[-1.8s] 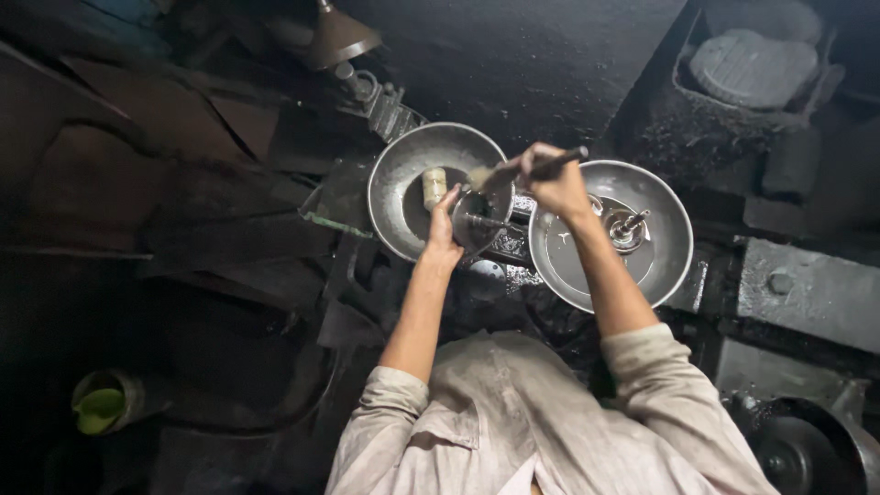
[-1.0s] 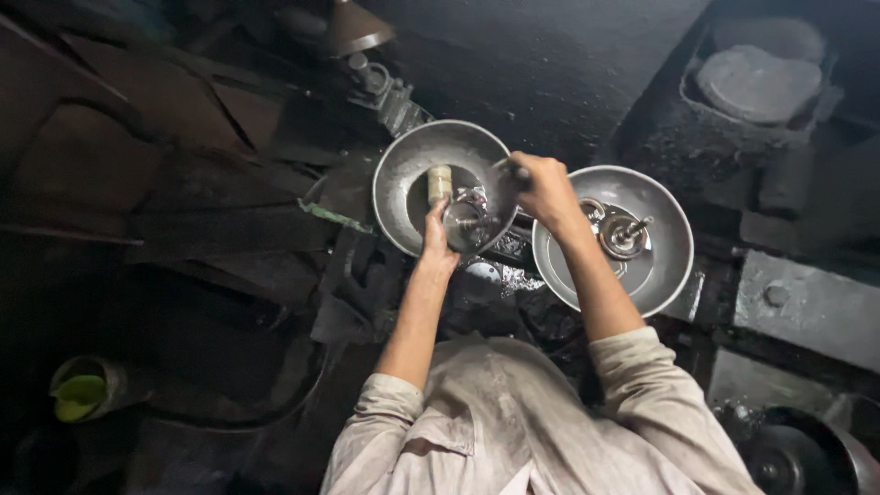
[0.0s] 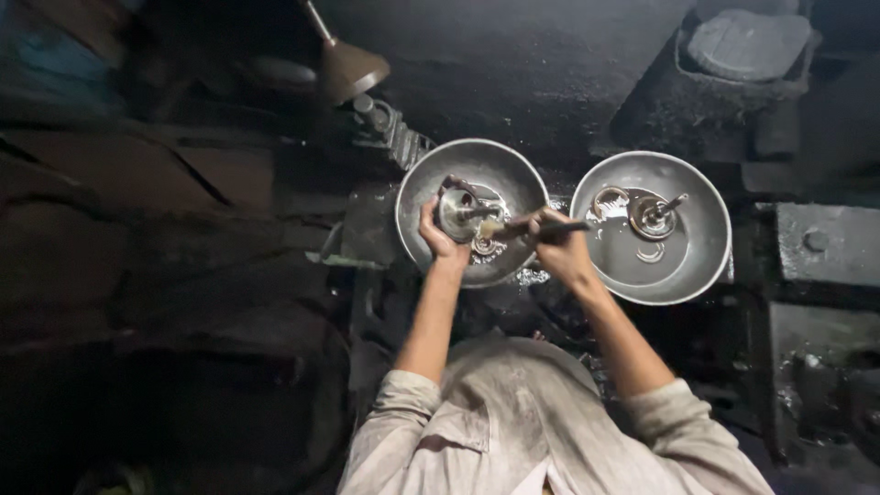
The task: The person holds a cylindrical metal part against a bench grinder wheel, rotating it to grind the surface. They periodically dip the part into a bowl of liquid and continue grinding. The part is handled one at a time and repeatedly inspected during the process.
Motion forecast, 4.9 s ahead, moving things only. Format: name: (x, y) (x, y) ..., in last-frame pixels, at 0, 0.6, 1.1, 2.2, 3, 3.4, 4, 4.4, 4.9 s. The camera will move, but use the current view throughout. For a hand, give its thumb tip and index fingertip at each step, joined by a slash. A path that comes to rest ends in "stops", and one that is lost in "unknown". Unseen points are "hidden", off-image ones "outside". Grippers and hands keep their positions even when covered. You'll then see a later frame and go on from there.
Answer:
dark-handled paintbrush: (529, 228) (545, 210) (530, 198) (513, 182) (625, 215) (615, 279) (616, 234) stops
steel crank disc with tapered shaft: (462, 213) (462, 206) (473, 212) (481, 219) (438, 236) (455, 260) (467, 253) (474, 251) (474, 251)
steel crank disc with shaft and pin: (653, 216) (653, 216) (653, 216) (653, 216) (653, 216) (653, 216) (660, 218) (645, 210) (492, 202)
left hand: (428, 196)/(449, 178) (430, 187)/(451, 173) (438, 189)/(464, 173) (461, 185)/(488, 175) (431, 210)/(437, 211) (466, 242)/(459, 233) (477, 254)/(462, 234) (486, 231)/(489, 221) (488, 184)/(494, 175)
right hand: (527, 239)/(530, 235) (536, 223)/(545, 220) (530, 206)/(535, 209) (523, 197)/(512, 186) (610, 222)/(615, 211) (600, 303)/(599, 283) (675, 187)/(683, 204) (694, 197)/(674, 201) (513, 234)/(515, 202)

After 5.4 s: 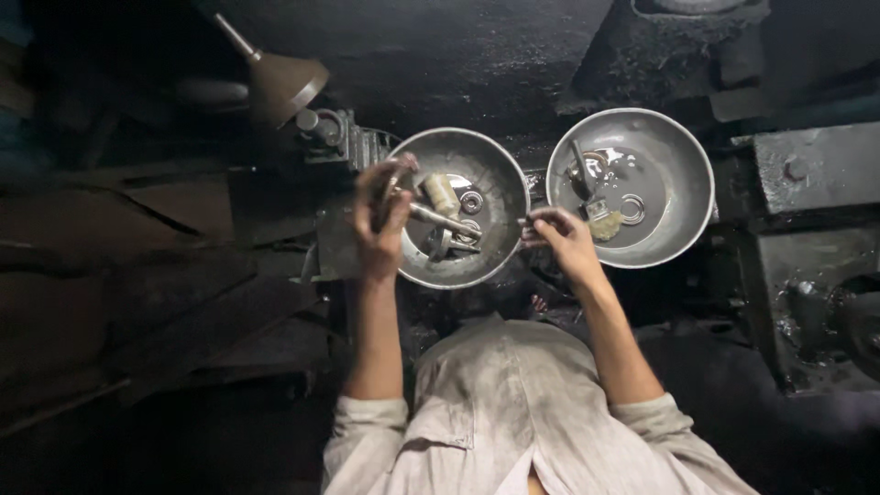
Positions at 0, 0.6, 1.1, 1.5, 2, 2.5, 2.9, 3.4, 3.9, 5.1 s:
steel crank disc with shaft and pin: (397, 202) (445, 245) (574, 319) (734, 384) (817, 399) (871, 403) (878, 403) (870, 404) outside (839, 390)
left hand: (408, 191)/(395, 163) (415, 217)/(442, 216) (583, 266)/(563, 292) (695, 333)/(708, 358) (759, 378)/(762, 381) (815, 385)/(812, 381) (819, 384)/(820, 381) (809, 383)/(811, 382) (826, 386)/(833, 390) (792, 381)/(796, 382)
right hand: (537, 223)/(530, 215) (550, 286)/(543, 281) (636, 342)/(624, 336) (738, 423)/(750, 387) (802, 403)/(789, 377) (811, 400)/(844, 378) (826, 401)/(850, 375) (820, 400)/(837, 372) (827, 395)/(860, 387) (801, 380)/(796, 362)

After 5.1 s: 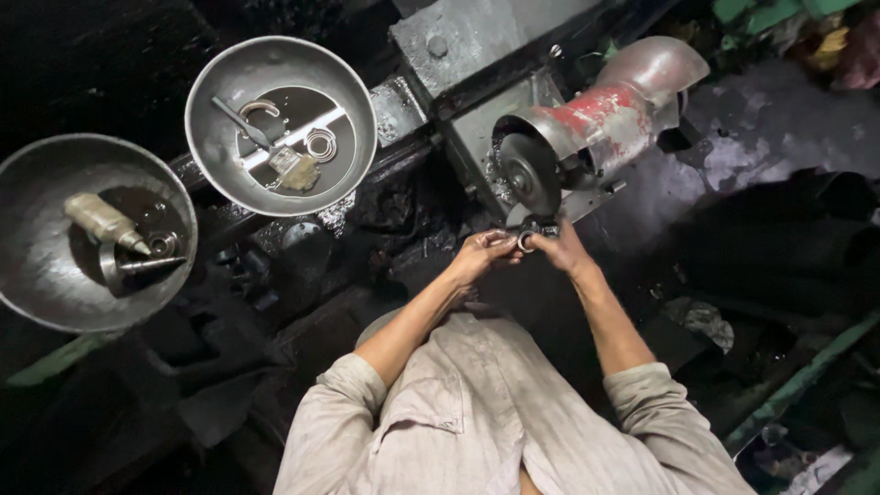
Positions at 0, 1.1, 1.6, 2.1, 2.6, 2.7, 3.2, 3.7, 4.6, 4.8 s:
steel crank disc with shaft and pin: (532, 231) (518, 235) (497, 224) (486, 250) (535, 246) (529, 242) (513, 250) (545, 242) (554, 229) (549, 229)
left hand: (518, 237)/(525, 235) (518, 241)/(522, 230) (491, 240)/(493, 218) (478, 273)/(488, 227) (512, 253)/(524, 233) (505, 254)/(516, 228) (492, 260)/(499, 239) (519, 242)/(523, 238) (534, 232)/(539, 229) (530, 227)/(536, 224)
right hand: (520, 233)/(522, 218) (529, 230)/(508, 225) (500, 222)/(477, 228) (500, 252)/(471, 255) (521, 243)/(523, 235) (514, 243)/(517, 232) (518, 267)/(502, 240) (531, 257)/(538, 242) (552, 240)/(553, 224) (544, 230)/(540, 220)

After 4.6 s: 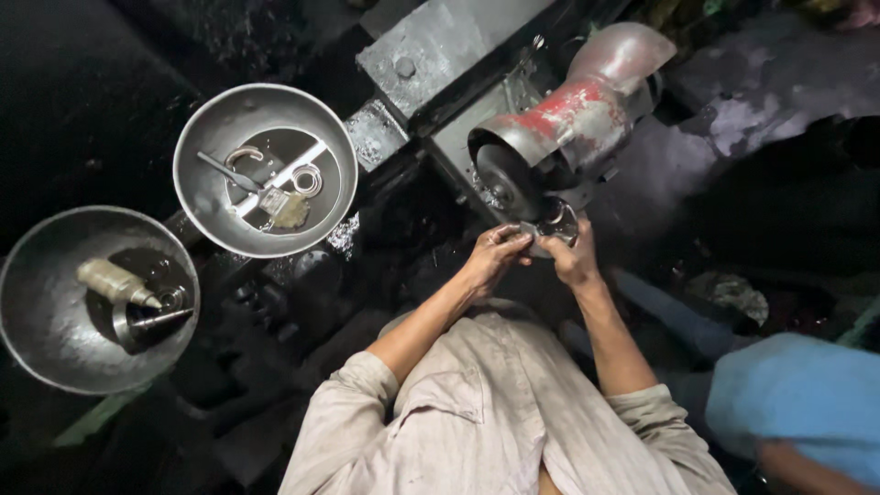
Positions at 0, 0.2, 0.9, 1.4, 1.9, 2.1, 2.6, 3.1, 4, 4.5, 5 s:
steel crank disc with shaft and pin: (547, 228) (542, 229) (532, 238) (527, 255) (527, 232) (526, 234) (536, 253) (531, 243) (545, 244) (528, 242) (512, 229)
left hand: (527, 234)/(533, 230) (522, 230)/(529, 225) (514, 250)/(518, 242) (505, 251)/(511, 243) (511, 231)/(519, 233) (507, 232)/(516, 230) (515, 249)/(526, 240) (516, 236)/(521, 243) (523, 255)/(532, 240) (508, 255)/(516, 236) (493, 237)/(500, 224)
right hand: (546, 240)/(545, 224) (536, 232)/(532, 222) (532, 249)/(527, 230) (562, 242)/(518, 240) (568, 221)/(535, 207) (564, 220)/(530, 211) (580, 242)/(555, 234) (572, 232)/(534, 219) (591, 232)/(546, 224) (571, 227)/(523, 229) (558, 209)/(501, 220)

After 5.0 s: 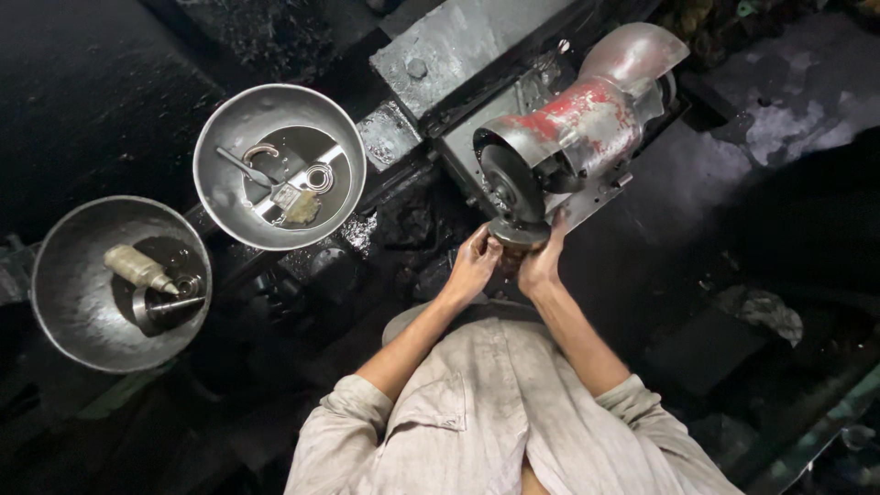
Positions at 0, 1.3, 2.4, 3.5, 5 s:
steel crank disc with shaft and pin: (520, 232) (524, 230) (515, 240) (533, 235) (524, 266)
left hand: (499, 239)/(508, 227) (507, 229)/(513, 227) (493, 251)/(502, 228) (515, 234)/(519, 228) (511, 283)/(516, 246)
right hand: (568, 214)/(509, 224) (571, 211)/(517, 212) (564, 224)/(513, 219) (580, 221)/(531, 212) (568, 242)/(519, 246)

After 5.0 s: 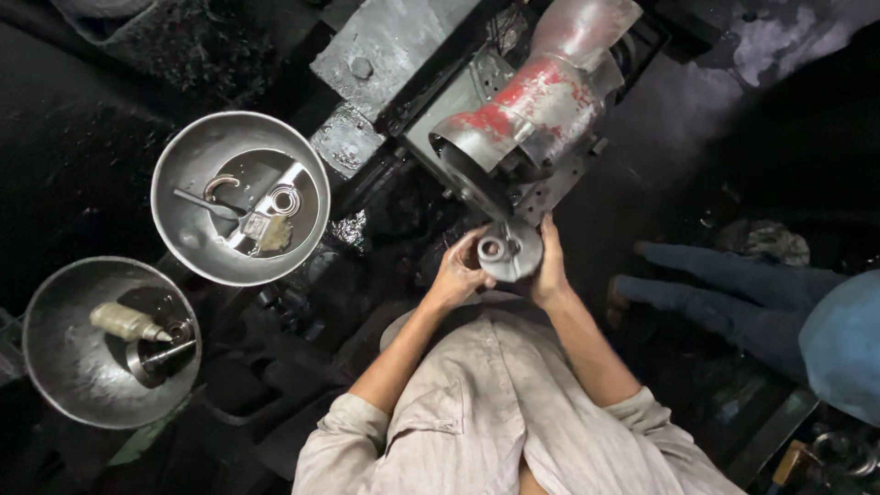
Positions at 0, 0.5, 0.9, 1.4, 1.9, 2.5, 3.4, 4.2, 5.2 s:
steel crank disc with shaft and pin: (509, 252) (504, 217) (518, 224) (504, 246) (512, 217) (522, 254) (514, 219) (510, 222) (518, 234)
left hand: (497, 272)/(498, 232) (490, 225)/(486, 211) (500, 239)/(497, 224) (498, 272)/(504, 243) (497, 230)/(499, 226) (495, 272)/(501, 245) (494, 225)/(504, 228) (491, 227)/(492, 228) (495, 235)/(498, 235)
right hand: (550, 220)/(502, 231) (547, 194)/(486, 214) (566, 207)/(510, 218) (552, 228)/(498, 236) (558, 202)/(499, 230) (571, 220)/(518, 259) (554, 209)/(502, 230) (563, 213)/(505, 233) (573, 222)/(501, 239)

